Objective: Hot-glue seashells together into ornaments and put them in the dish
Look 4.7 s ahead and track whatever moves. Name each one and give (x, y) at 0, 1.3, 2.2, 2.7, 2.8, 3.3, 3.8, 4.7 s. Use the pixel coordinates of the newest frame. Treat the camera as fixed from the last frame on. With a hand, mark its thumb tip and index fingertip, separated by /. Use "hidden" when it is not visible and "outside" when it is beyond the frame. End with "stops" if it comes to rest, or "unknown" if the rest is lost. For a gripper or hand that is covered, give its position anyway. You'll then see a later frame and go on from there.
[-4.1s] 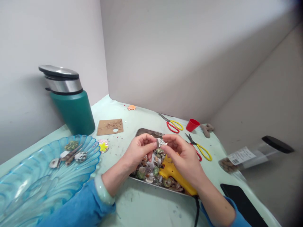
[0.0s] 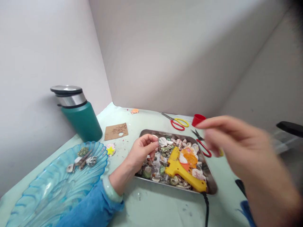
small white seashell ornament: (157, 146) (164, 143) (163, 145) (164, 146) (164, 146) (164, 146) (164, 144) (165, 143)
left hand: (162, 143)/(157, 143) (166, 148)/(164, 140) (167, 149)/(166, 141) (168, 150)/(166, 142) (168, 149)/(166, 142) (168, 149)/(166, 142) (167, 148)/(165, 141) (163, 144)/(161, 143)
right hand: (200, 131)/(192, 127) (167, 147)/(162, 147) (167, 147)/(161, 148) (169, 147)/(165, 152) (169, 148)/(165, 153) (170, 147)/(167, 154) (169, 147)/(164, 145) (168, 145)/(164, 146)

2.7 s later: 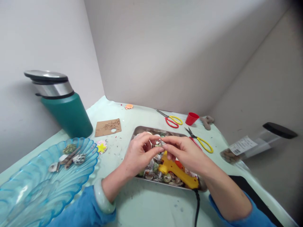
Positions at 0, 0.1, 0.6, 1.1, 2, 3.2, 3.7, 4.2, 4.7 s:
left hand: (164, 148)/(161, 140) (163, 147)/(162, 140) (163, 148)/(162, 140) (162, 147)/(160, 139) (158, 142)/(157, 141) (161, 144)/(156, 147) (161, 143)/(157, 144) stops
right hand: (164, 145)/(160, 150) (165, 146)/(160, 151) (166, 145)/(162, 152) (165, 145)/(159, 143) (163, 143)/(160, 144) (162, 147)/(156, 147) (163, 144)/(160, 144) (162, 146)/(159, 148) (163, 144)/(159, 144)

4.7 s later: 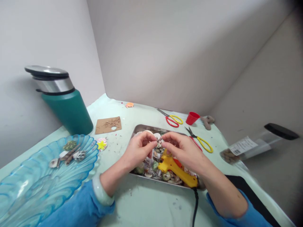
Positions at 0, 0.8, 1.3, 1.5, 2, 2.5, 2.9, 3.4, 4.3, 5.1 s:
right hand: (163, 143)/(159, 142) (165, 142)/(162, 143) (166, 139)/(165, 145) (166, 140)/(167, 147) (166, 140)/(168, 149) (165, 142)/(167, 150) (165, 141)/(167, 149) (166, 140)/(168, 149) (166, 141)/(166, 146) (164, 141)/(162, 145)

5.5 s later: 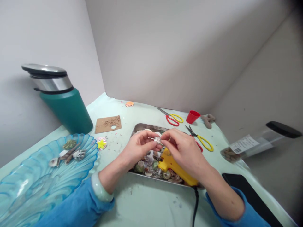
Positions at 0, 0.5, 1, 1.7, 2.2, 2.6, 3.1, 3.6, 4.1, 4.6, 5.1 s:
left hand: (161, 141)/(159, 137) (160, 140)/(158, 140) (159, 140)/(158, 139) (158, 141)/(158, 139) (158, 140)/(156, 137) (157, 141)/(157, 138) (157, 141)/(155, 137) (156, 140)/(157, 137) (157, 139)/(156, 136) (158, 138)/(157, 139) (157, 136)/(154, 137)
right hand: (165, 141)/(164, 143) (164, 141)/(163, 144) (163, 141)/(163, 144) (163, 141)/(165, 146) (163, 140)/(164, 146) (163, 140)/(164, 146) (163, 140)/(164, 145) (164, 141)/(164, 146) (163, 139)/(163, 142) (164, 139)/(163, 142) (159, 143)/(161, 142)

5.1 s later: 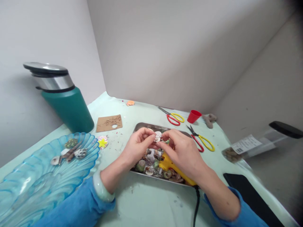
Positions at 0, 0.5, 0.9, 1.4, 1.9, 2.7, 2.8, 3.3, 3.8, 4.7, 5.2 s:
small white seashell ornament: (158, 139) (158, 141) (159, 141) (159, 141) (158, 141) (151, 134) (150, 134) (150, 134) (150, 131) stops
yellow hot glue gun: (171, 165) (171, 165) (171, 165) (171, 165) (171, 165) (172, 164) (175, 161) (188, 133) (182, 128) (179, 133) (179, 133)
left hand: (158, 135)/(155, 137) (161, 137)/(157, 139) (161, 137)/(158, 140) (158, 137)/(156, 140) (158, 138)/(157, 140) (150, 134)/(150, 135) (149, 133)/(150, 135) (149, 134)/(149, 134) (150, 130)/(147, 132) stops
right hand: (160, 143)/(163, 141) (163, 141)/(163, 142) (165, 141)/(163, 142) (164, 141)/(163, 143) (162, 142)/(161, 142) (181, 172)/(179, 164) (183, 167)/(181, 159) (184, 145)/(182, 152) (179, 138)/(190, 163) (175, 142)/(189, 166) (175, 143)/(190, 168)

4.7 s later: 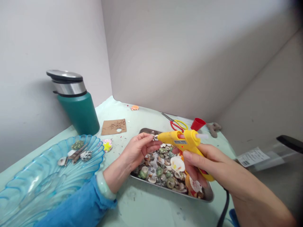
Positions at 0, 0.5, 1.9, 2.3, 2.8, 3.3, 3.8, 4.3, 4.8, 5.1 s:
right hand: (181, 152)/(195, 177) (181, 153)/(196, 178) (182, 152)/(195, 176) (185, 154)/(201, 180) (185, 155)/(202, 180) (186, 156)/(204, 180) (186, 155)/(203, 180) (185, 156)/(201, 180) (186, 153)/(203, 178) (185, 154)/(204, 182)

